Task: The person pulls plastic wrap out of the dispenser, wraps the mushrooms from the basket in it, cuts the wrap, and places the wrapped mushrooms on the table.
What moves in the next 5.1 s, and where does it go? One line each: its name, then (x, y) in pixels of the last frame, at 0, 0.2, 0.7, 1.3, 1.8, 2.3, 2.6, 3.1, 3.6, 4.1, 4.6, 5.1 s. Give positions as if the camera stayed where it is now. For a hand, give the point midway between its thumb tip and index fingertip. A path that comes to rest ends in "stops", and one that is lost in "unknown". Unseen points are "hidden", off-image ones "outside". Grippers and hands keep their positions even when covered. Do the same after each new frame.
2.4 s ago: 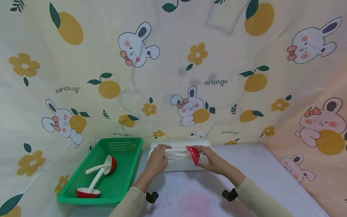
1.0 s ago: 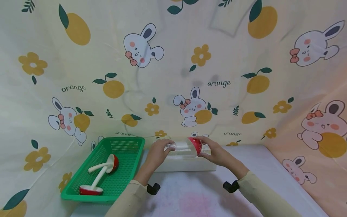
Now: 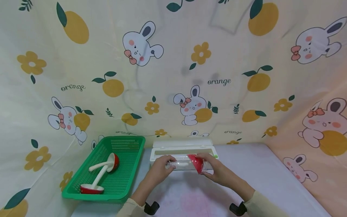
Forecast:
red-capped toy mushroom: (192, 163) (192, 169) (192, 173) stops
left hand: (179, 164) (180, 169) (181, 175) (178, 178) (181, 167) (188, 158) (193, 153) (207, 153) (213, 152) (215, 154) (217, 156) (217, 157)
right hand: (201, 166) (201, 172) (202, 175) (201, 176) (215, 162) (215, 156) stops

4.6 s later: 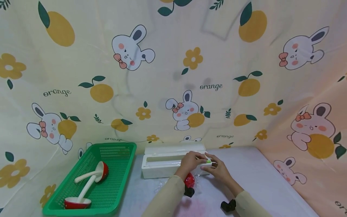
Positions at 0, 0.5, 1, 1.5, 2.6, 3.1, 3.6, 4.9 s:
green slide cutter: (209, 162) (209, 163) (207, 162) (201, 162) (164, 164) (149, 165) (145, 165) hidden
left hand: (210, 160) (211, 162) (209, 162) (202, 162) (165, 164) (151, 166) (145, 165) (160, 170)
right hand: (207, 160) (206, 160) (207, 160) (206, 160) (206, 159) (206, 159) (206, 159) (204, 170)

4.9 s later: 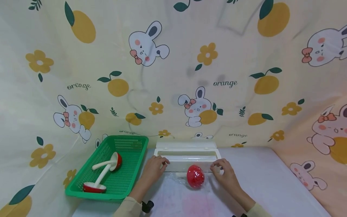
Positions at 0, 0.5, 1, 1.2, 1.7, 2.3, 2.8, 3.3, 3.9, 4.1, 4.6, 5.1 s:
left hand: (171, 165) (177, 179) (183, 180) (187, 176) (187, 176) (184, 173) (184, 180) (186, 182) (183, 179) (177, 179) (178, 175) (184, 180)
right hand: (214, 168) (209, 174) (205, 172) (203, 172) (202, 173) (204, 178) (206, 178) (205, 176) (203, 176) (202, 178) (203, 176) (203, 173)

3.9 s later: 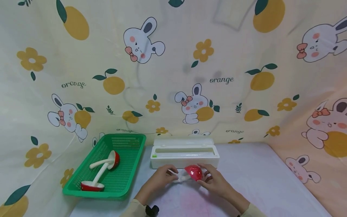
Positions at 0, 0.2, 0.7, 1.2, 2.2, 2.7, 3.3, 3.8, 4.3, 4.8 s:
red-capped toy mushroom: (191, 174) (191, 174) (191, 172) (191, 171) (191, 173) (193, 170) (197, 163) (199, 160) (211, 158) (225, 155)
left hand: (181, 176) (175, 176) (176, 172) (182, 177) (183, 181) (182, 179) (187, 174) (192, 171) (178, 163) (162, 155)
right hand: (200, 173) (200, 174) (200, 173) (200, 170) (201, 172) (202, 168) (207, 161) (211, 158) (220, 155) (235, 150)

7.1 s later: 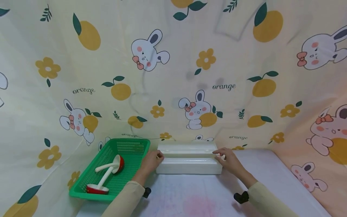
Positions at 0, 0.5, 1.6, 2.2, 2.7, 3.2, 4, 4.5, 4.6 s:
clear plastic wrap sheet: (189, 157) (187, 158) (187, 154) (188, 151) (188, 150) (188, 149) (189, 147) stops
left hand: (167, 158) (167, 158) (166, 151) (165, 147) (165, 144) (166, 141) (165, 136) (164, 133) (164, 132)
right hand: (217, 155) (212, 158) (215, 150) (216, 146) (217, 144) (217, 141) (218, 137) (218, 134) (218, 133)

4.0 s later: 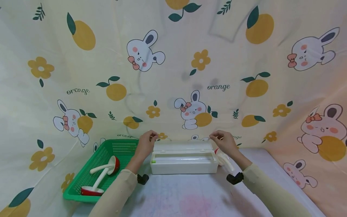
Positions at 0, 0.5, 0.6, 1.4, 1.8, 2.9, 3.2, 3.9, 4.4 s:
clear plastic wrap sheet: (184, 146) (184, 145) (184, 145) (185, 141) (184, 140) (184, 146) (185, 153) (188, 172) (187, 184)
left hand: (161, 136) (160, 133) (160, 132) (160, 128) (159, 125) (157, 135) (157, 146) (163, 184) (161, 206)
right hand: (213, 137) (213, 133) (213, 133) (215, 128) (215, 124) (218, 133) (221, 145) (224, 189) (223, 204)

